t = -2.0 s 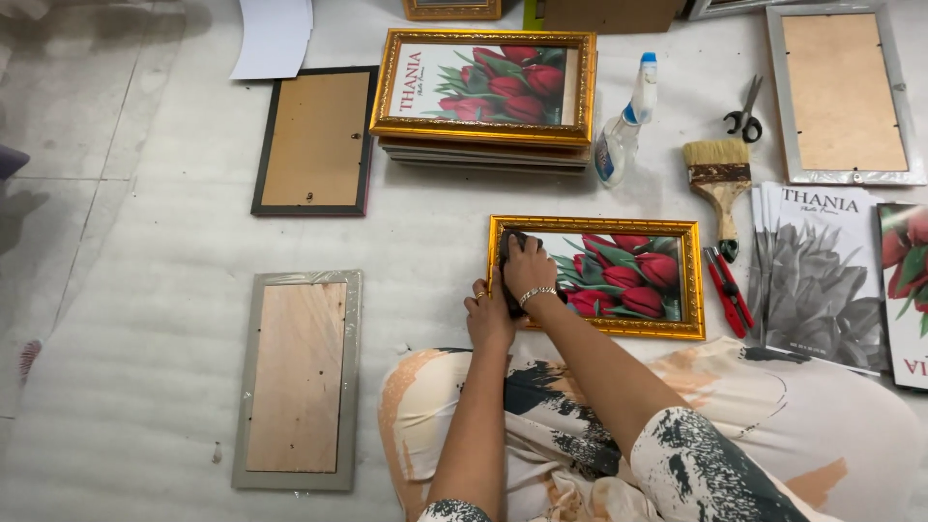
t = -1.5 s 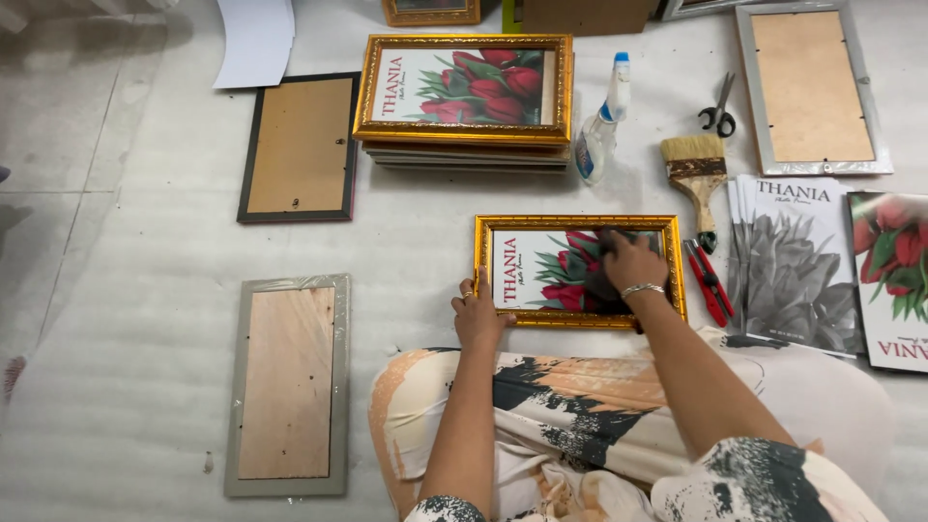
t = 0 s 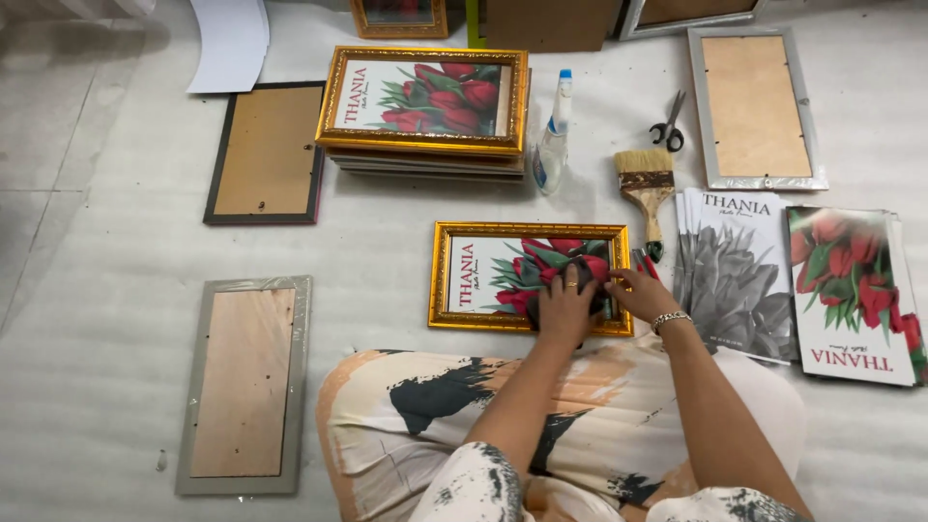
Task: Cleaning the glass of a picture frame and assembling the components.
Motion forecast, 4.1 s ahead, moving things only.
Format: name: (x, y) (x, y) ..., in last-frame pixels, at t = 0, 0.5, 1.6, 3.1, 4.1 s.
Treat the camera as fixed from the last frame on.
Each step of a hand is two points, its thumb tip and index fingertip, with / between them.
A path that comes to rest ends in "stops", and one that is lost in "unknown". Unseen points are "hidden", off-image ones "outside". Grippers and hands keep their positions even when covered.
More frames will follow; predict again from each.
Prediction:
dark cleaning cloth: (566, 296) (452, 271) (451, 271) (530, 298) (528, 298)
left hand: (592, 313)/(596, 282) (484, 265)/(459, 241) (465, 274)/(453, 250) (548, 293)/(556, 291) (545, 306)/(556, 298)

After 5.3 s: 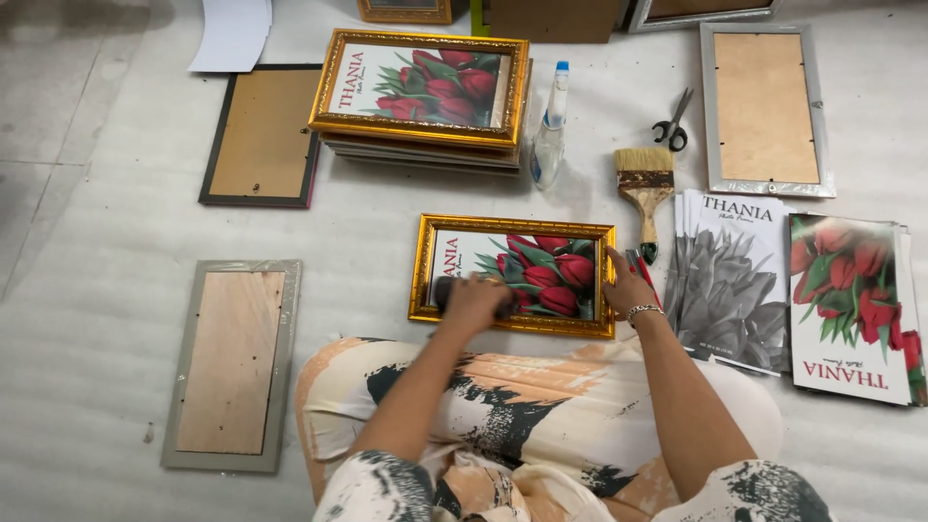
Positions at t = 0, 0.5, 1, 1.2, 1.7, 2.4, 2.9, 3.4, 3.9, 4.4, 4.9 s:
dark cleaning cloth: (467, 296) (476, 294) (495, 294) (423, 287) (559, 304) (535, 290) (446, 277) (561, 284) (443, 277) (555, 293) (429, 297)
left hand: (484, 311)/(502, 301) (495, 306)/(514, 297) (511, 308)/(532, 296) (436, 298)/(452, 277) (584, 294)/(592, 283) (556, 271)/(559, 255) (458, 265)/(441, 242) (579, 266)/(580, 248) (454, 268)/(441, 242) (581, 281)/(591, 267) (442, 286)/(444, 261)

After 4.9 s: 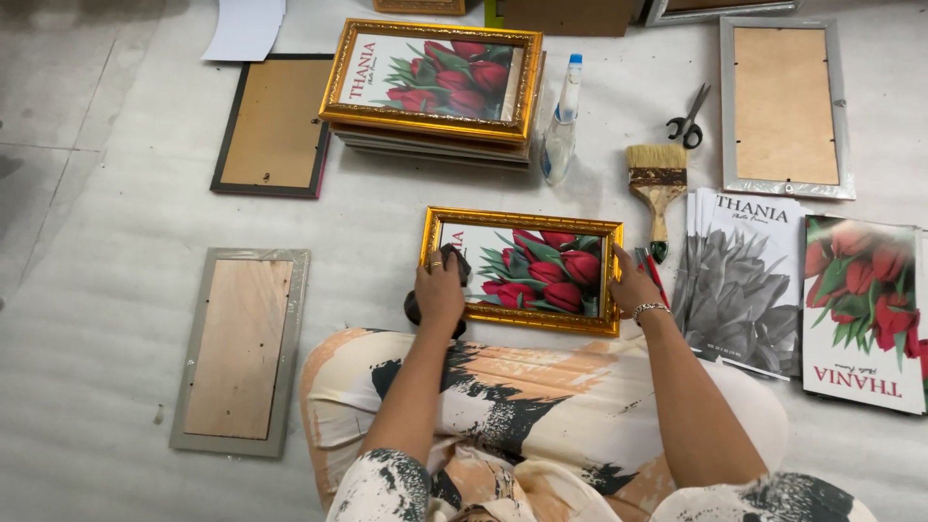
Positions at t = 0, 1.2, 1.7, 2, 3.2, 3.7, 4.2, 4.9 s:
dark cleaning cloth: (436, 291) (505, 306) (463, 296) (416, 294) (511, 295) (467, 290) (545, 289) (449, 277)
left hand: (450, 281)/(453, 255) (541, 284)/(536, 281) (493, 293)/(503, 294) (436, 302)/(454, 289) (543, 280)/(549, 276) (497, 273)/(498, 262) (574, 271)/(572, 262) (467, 265)/(465, 247)

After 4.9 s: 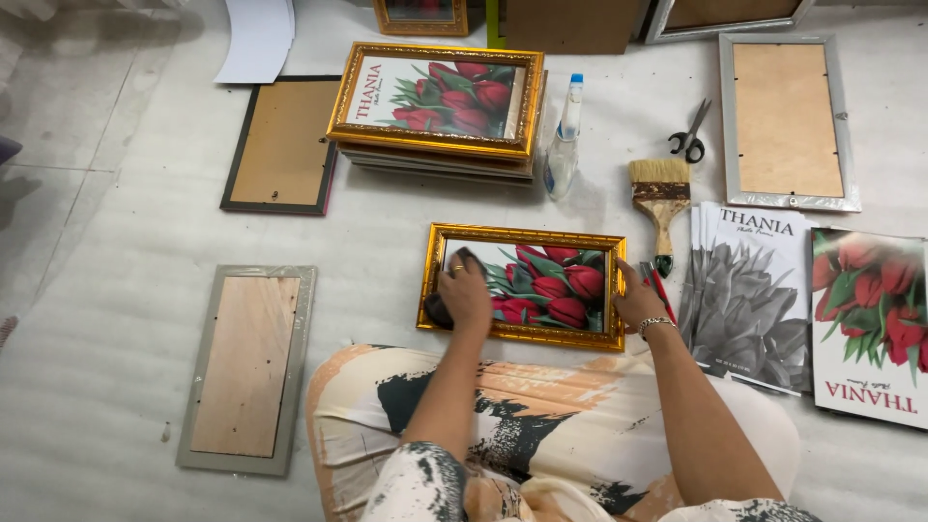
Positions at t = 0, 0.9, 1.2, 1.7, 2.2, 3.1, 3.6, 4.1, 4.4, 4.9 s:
dark cleaning cloth: (454, 289) (445, 285) (545, 290) (459, 278) (558, 305) (564, 317) (424, 310) (563, 315) (435, 307) (561, 306)
left hand: (472, 277)/(470, 258) (470, 274)/(452, 249) (568, 270)/(570, 256) (477, 262)/(483, 248) (594, 292)/(597, 280) (600, 307)/(605, 307) (450, 303)/(461, 298) (593, 323)/(604, 312) (458, 308)/(465, 295) (588, 313)/(603, 294)

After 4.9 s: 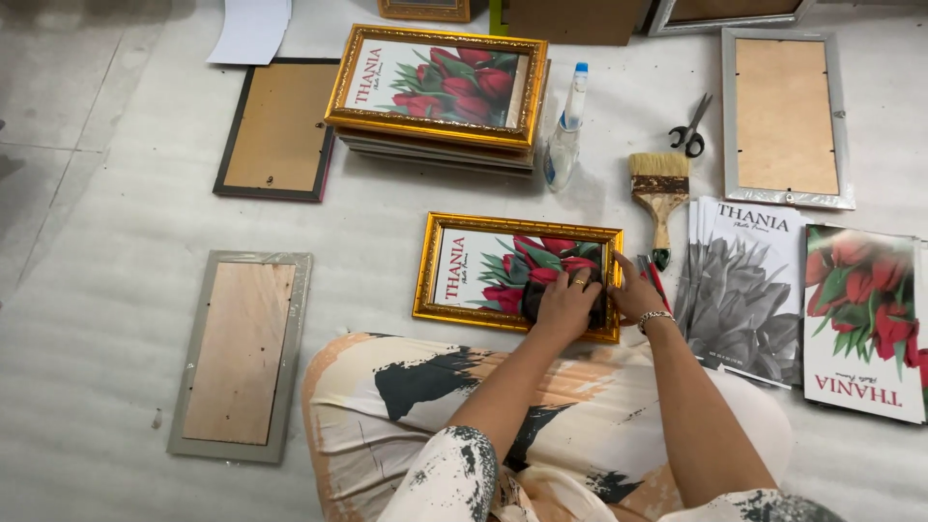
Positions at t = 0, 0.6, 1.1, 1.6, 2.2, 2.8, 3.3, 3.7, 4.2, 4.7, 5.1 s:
dark cleaning cloth: (554, 297) (442, 274) (552, 276) (454, 272) (527, 275) (513, 301) (460, 304) (428, 302) (556, 308) (422, 293) (527, 281)
left hand: (580, 305)/(595, 286) (469, 265)/(452, 241) (578, 276)/(591, 260) (469, 253)/(456, 236) (549, 285)/(568, 269) (544, 288)/(550, 277) (493, 307)/(501, 287) (455, 302)/(473, 292) (581, 312)/(597, 308) (444, 286)/(457, 268) (560, 270)/(554, 244)

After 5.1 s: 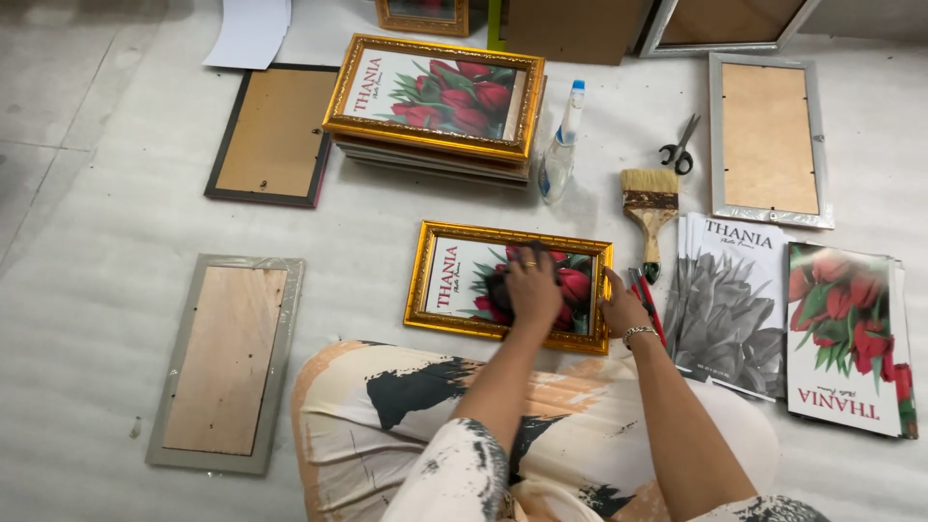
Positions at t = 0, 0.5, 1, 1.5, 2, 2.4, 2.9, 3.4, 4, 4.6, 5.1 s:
gold picture frame with red tulip print: (512, 286) (512, 286) (512, 286) (516, 284) (526, 290) (510, 275) (464, 275) (425, 230) (453, 269) (415, 261) (428, 112)
dark cleaning cloth: (518, 287) (463, 287) (357, 279) stops
left hand: (549, 279)/(544, 253) (493, 277)/(505, 268) (396, 271)/(387, 243) (451, 291)/(428, 263) (450, 267)/(440, 274) (416, 259)/(423, 268) (368, 282)/(378, 268) (344, 258)/(337, 234) (367, 280)/(372, 260) (329, 290)/(326, 282) (345, 141)/(342, 134)
right hand: (599, 298)/(607, 269) (604, 296)/(612, 271) (611, 298)/(618, 276) (606, 301)/(624, 297) (623, 277)/(634, 286) (644, 284)/(637, 278) (611, 289)/(605, 287) (580, 261)/(566, 243) (584, 283)/(583, 261) (551, 305)/(567, 286) (547, 181)/(573, 157)

